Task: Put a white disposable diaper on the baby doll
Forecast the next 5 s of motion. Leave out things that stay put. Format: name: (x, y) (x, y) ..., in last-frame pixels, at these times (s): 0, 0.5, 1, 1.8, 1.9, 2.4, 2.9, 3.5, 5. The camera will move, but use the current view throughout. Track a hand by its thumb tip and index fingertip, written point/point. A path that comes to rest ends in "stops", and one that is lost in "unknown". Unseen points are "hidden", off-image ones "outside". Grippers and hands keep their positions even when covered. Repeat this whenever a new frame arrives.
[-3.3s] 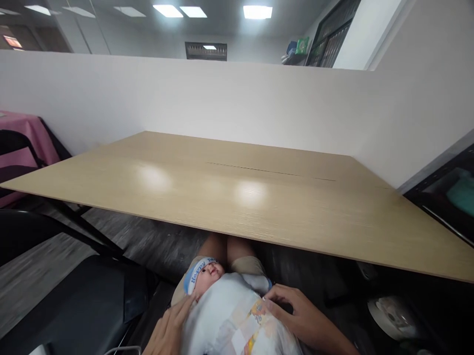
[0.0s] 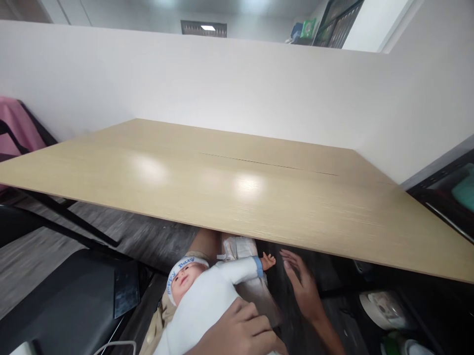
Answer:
baby doll in white outfit: (204, 304) (210, 309) (232, 316) (251, 202) (251, 189) (254, 159) (254, 156) stops
white disposable diaper: (248, 271) (248, 271) (248, 271) (248, 271) (248, 271) (248, 271) (248, 271) (248, 271) (260, 256)
right hand: (281, 258)/(276, 250) (230, 282)/(228, 274) (281, 273)/(271, 254) (285, 203)/(284, 199) (281, 190)/(282, 188) (278, 162)/(280, 159) (279, 161)/(282, 155) (288, 163)/(290, 160) unknown

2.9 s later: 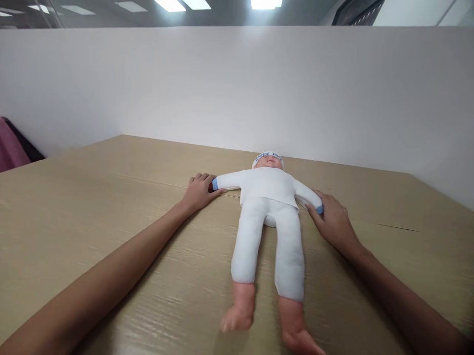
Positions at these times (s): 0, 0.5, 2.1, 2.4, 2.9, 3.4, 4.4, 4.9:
baby doll in white outfit: (269, 199) (272, 205) (272, 205) (272, 205) (272, 205) (272, 205) (290, 190) (279, 189)
white disposable diaper: outside outside hidden hidden outside outside (262, 303) (261, 300)
left hand: (224, 189)/(217, 181) (213, 209)/(211, 193) unknown
right hand: (309, 204)/(311, 192) (326, 210)/(326, 202) unknown

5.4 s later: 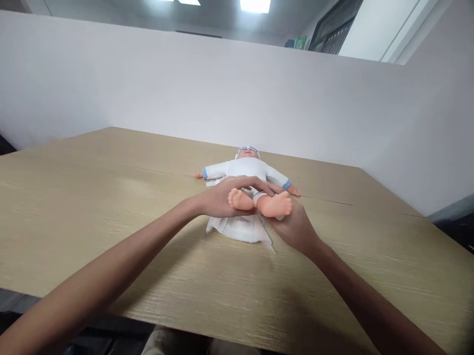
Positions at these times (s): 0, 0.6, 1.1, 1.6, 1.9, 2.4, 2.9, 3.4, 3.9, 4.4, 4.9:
baby doll in white outfit: (250, 176) (247, 183) (247, 182) (246, 188) stops
white disposable diaper: (238, 226) (238, 226) (238, 226) (241, 223) (247, 201) (250, 181) (248, 198) (248, 208) (249, 207) (246, 205) (240, 197)
left hand: (260, 212)/(272, 198) (207, 228)/(227, 220) (199, 225)/(227, 223) (229, 245)/(228, 222) (229, 191)/(225, 194) (239, 163)/(236, 168) unknown
right hand: (263, 207)/(260, 181) (280, 231)/(260, 228) (287, 227)/(262, 227) (263, 232)/(256, 225) (268, 200)/(267, 206) (264, 169)/(263, 176) (272, 190)/(273, 192) (277, 207)/(286, 211) (277, 188)/(283, 201) (263, 201)/(258, 186) (249, 186)/(244, 182)

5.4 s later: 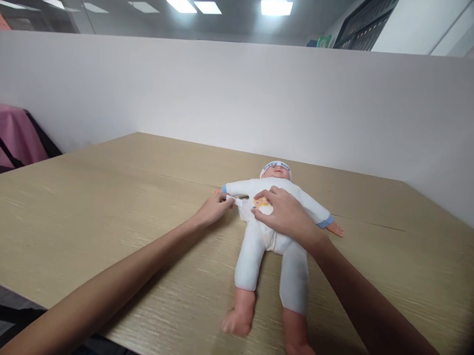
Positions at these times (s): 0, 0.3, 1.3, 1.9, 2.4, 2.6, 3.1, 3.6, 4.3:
white disposable diaper: (265, 223) (272, 230) (272, 226) (279, 228) (279, 227) (280, 225) (278, 227) stops
left hand: (235, 200)/(230, 209) (261, 196)/(255, 206) (260, 194)/(253, 194) (271, 251)/(261, 244) (272, 248)/(263, 246) (272, 247)/(262, 246) (268, 242)/(257, 231) (272, 243)/(264, 236) (266, 232)/(262, 230)
right hand: (256, 208)/(256, 200) (254, 206)/(257, 186) (269, 195)/(263, 186) (289, 262)/(287, 261) (281, 258)/(279, 255) (278, 262)/(279, 254) (283, 252)/(291, 246) (287, 249)/(288, 248) (290, 248)/(295, 247)

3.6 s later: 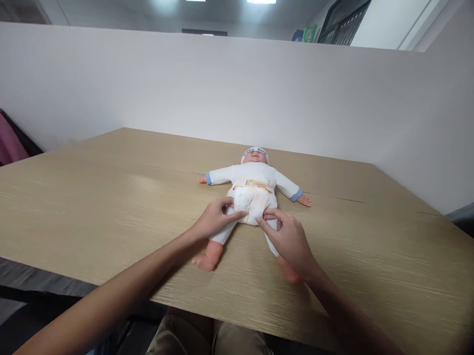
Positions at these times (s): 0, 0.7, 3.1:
baby doll in white outfit: (253, 183) (253, 183) outside
white disposable diaper: (253, 201) (252, 202) outside
left hand: (247, 212)/(243, 209) (242, 203)/(240, 204) outside
right hand: (259, 215)/(261, 216) (262, 214)/(267, 215) outside

